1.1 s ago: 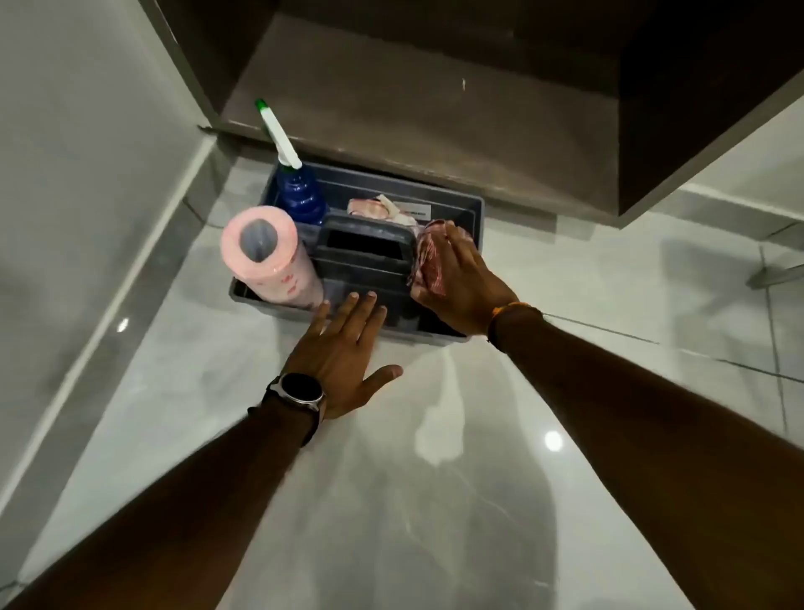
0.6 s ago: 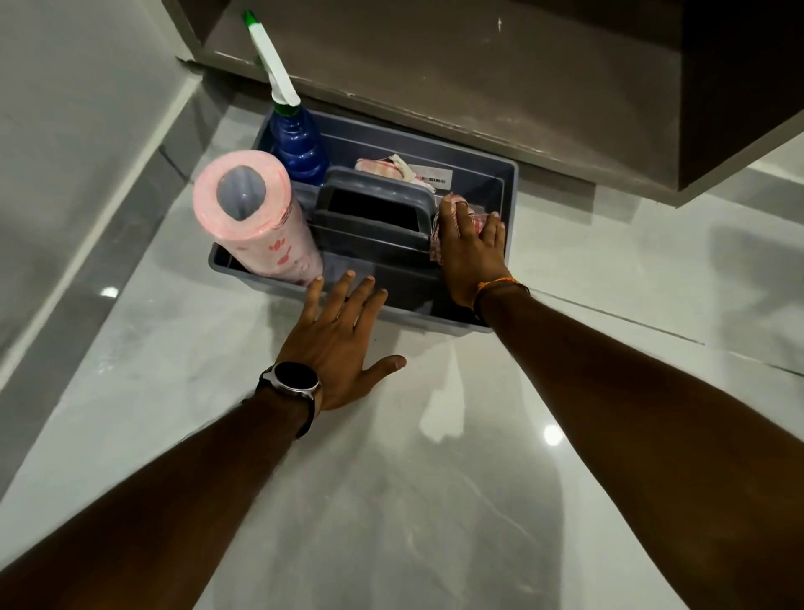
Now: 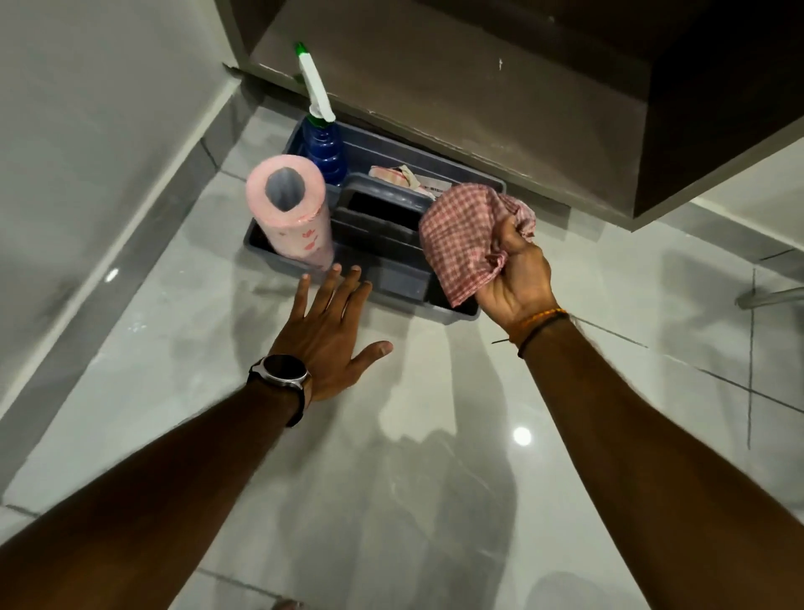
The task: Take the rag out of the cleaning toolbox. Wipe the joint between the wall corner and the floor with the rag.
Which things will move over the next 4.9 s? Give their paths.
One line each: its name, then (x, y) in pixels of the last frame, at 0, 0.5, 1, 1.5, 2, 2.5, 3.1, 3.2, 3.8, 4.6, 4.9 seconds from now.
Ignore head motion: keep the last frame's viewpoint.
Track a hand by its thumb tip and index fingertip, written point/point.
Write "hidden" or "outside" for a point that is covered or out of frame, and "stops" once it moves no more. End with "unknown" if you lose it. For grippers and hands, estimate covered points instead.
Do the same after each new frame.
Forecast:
red and white checkered rag: (467, 236) (300, 321) (177, 301) (185, 277) (164, 292) (198, 246) (163, 302) (117, 366) (53, 483) (163, 313) (191, 264)
left hand: (387, 337)/(363, 279) (245, 429)/(215, 374) (238, 463)/(210, 420) (236, 469)/(206, 422) (221, 492)/(191, 443) (220, 494)/(192, 444) (225, 491)/(193, 445) (227, 493)/(197, 454) (217, 507)/(199, 480) (218, 508)/(191, 455) (217, 510)/(192, 454)
right hand: (502, 221)/(468, 214) (338, 295)/(299, 295) (165, 316)/(143, 287) (170, 324)/(159, 283) (149, 336)/(144, 299) (177, 278)/(182, 236) (140, 340)/(141, 295) (113, 415)/(93, 371) (100, 504)/(31, 518) (157, 363)/(141, 324) (179, 305)/(168, 273)

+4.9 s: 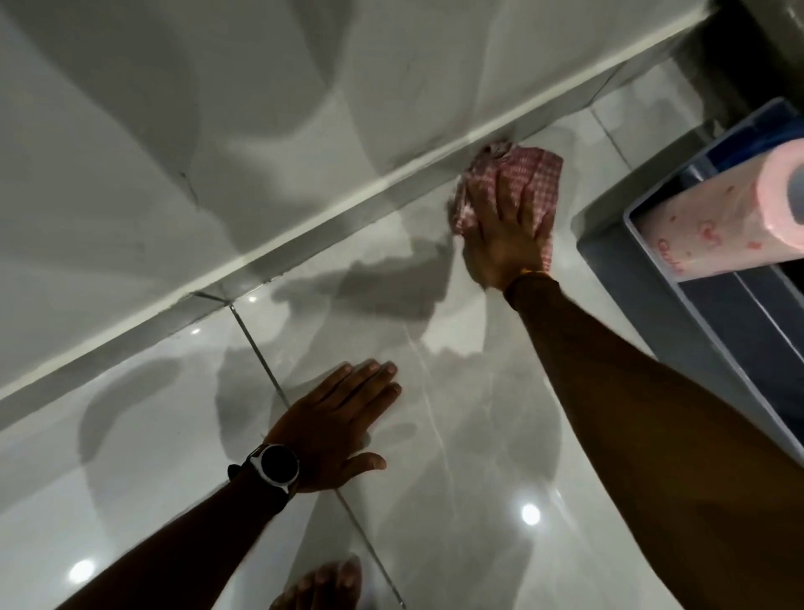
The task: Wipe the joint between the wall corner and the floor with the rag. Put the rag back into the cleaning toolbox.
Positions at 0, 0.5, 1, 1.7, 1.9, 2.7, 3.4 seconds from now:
red and white checkered rag: (510, 192) (483, 201) (401, 244) (390, 250) (463, 207) (492, 281) outside
left hand: (387, 456)/(390, 381) (389, 458)/(389, 381) (361, 444)/(348, 374) (325, 444)/(296, 380) (337, 446)/(308, 383) (418, 402)/(386, 341) outside/(749, 378)
right hand: (467, 226)/(476, 186) (452, 242)/(455, 195) (383, 292)/(365, 251) (364, 297)/(351, 259) (444, 253)/(439, 207) (499, 335)/(472, 299) outside

